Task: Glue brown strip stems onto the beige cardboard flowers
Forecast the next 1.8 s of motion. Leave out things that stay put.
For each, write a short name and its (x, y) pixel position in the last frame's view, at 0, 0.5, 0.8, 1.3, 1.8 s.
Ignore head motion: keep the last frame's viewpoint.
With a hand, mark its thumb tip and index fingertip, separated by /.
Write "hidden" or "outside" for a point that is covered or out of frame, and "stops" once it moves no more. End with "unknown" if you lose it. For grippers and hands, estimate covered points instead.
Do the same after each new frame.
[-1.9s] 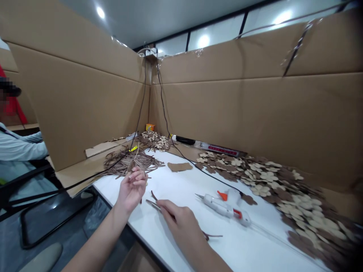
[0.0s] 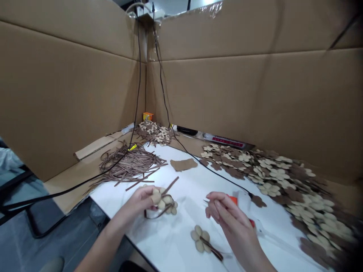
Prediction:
beige flower with brown strip stems: (160, 199) (150, 174) (147, 167) (149, 172) (155, 185)
left hand: (162, 197)/(162, 203) (150, 175)/(152, 177) (147, 171)/(148, 172) (150, 169)/(151, 174) (154, 177)/(159, 192)
right hand: (217, 200)/(208, 200) (180, 186)/(170, 183) (168, 174)/(160, 172) (165, 175)/(161, 180) (180, 154)/(182, 161)

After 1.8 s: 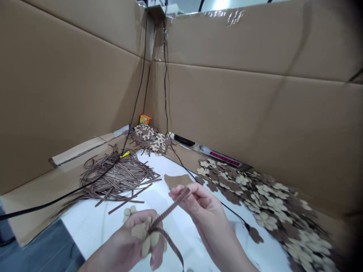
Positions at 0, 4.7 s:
left hand: (146, 219)/(151, 239) outside

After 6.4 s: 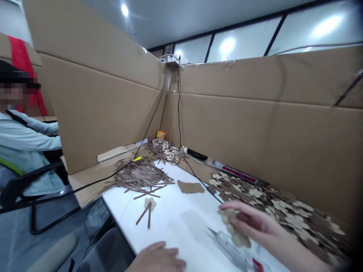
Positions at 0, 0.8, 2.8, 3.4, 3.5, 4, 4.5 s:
small beige cardboard flower: (230, 219) (192, 264) (183, 254) (186, 250) stops
larger beige cardboard flower: (240, 236) outside outside outside stops
white hot glue gun: (238, 255) (238, 255) (238, 255) (238, 255) (238, 255) (260, 271) outside
right hand: (227, 217)/(218, 209) (190, 269)/(184, 248) (271, 234)/(256, 221) (257, 249)/(237, 237) (258, 247)/(236, 238) (257, 267)/(245, 258) outside

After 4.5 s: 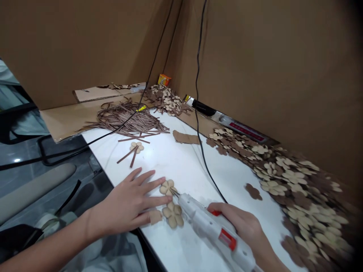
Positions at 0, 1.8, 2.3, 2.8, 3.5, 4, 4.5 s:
white hot glue gun: (210, 226) (212, 206) (236, 205) (233, 249) (226, 247) (225, 228) (229, 219)
left hand: (152, 210)/(172, 200) (156, 211)/(171, 200) (151, 217)/(168, 204) (155, 266)/(177, 230) (158, 262)/(176, 231) (159, 258)/(176, 232) (136, 191)/(149, 176)
right hand: (224, 218)/(212, 215) (212, 213)/(214, 216) (228, 208)/(227, 205) (229, 248)/(231, 246) (231, 250)/(233, 249) (229, 234)/(224, 231) unknown

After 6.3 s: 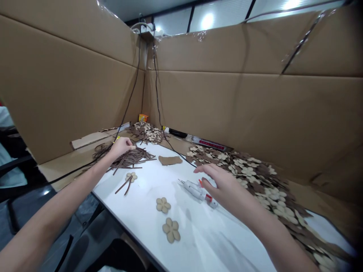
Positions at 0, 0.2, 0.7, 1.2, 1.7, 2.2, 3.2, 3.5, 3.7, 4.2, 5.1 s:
thin brown strip: (135, 150) (134, 144) (172, 157) (180, 180) (172, 187) (168, 189) (175, 191) (176, 193) (176, 193) (174, 195) (165, 194)
left hand: (135, 142)/(134, 143) (135, 136)/(134, 137) (169, 144)/(166, 148) (161, 171)/(155, 175) (169, 186)/(170, 187) (171, 192)/(172, 201) (172, 192)/(178, 202) (171, 195)/(177, 204) (176, 200)/(178, 209) (152, 176)/(158, 179) (166, 192)/(164, 198)
right hand: (205, 178)/(195, 175) (204, 176)/(195, 174) (180, 184)/(179, 162) (182, 182)/(179, 176) (173, 188)/(167, 183) (171, 188)/(165, 184) (176, 185)/(178, 194) (176, 187)/(180, 196) (175, 187)/(180, 197) (173, 188)/(181, 198) (167, 191)/(168, 200)

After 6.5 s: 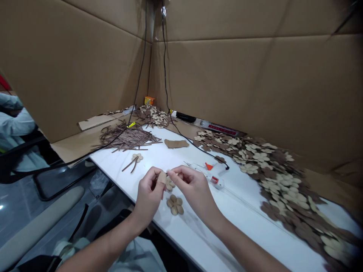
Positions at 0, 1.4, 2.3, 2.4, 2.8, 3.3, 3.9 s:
thin brown strip: (167, 175) (169, 180) stops
left hand: (164, 173)/(164, 182) (167, 179)/(166, 182) (168, 180)/(166, 184) (169, 180)/(166, 184) (170, 179)/(166, 183) (168, 179)/(165, 183) (166, 180)/(161, 182)
right hand: (170, 170)/(169, 179) (173, 180)/(173, 185) (179, 188)/(172, 186) (179, 188)/(171, 186) (180, 188)/(170, 184) (181, 189)/(170, 185) (178, 190)/(171, 187)

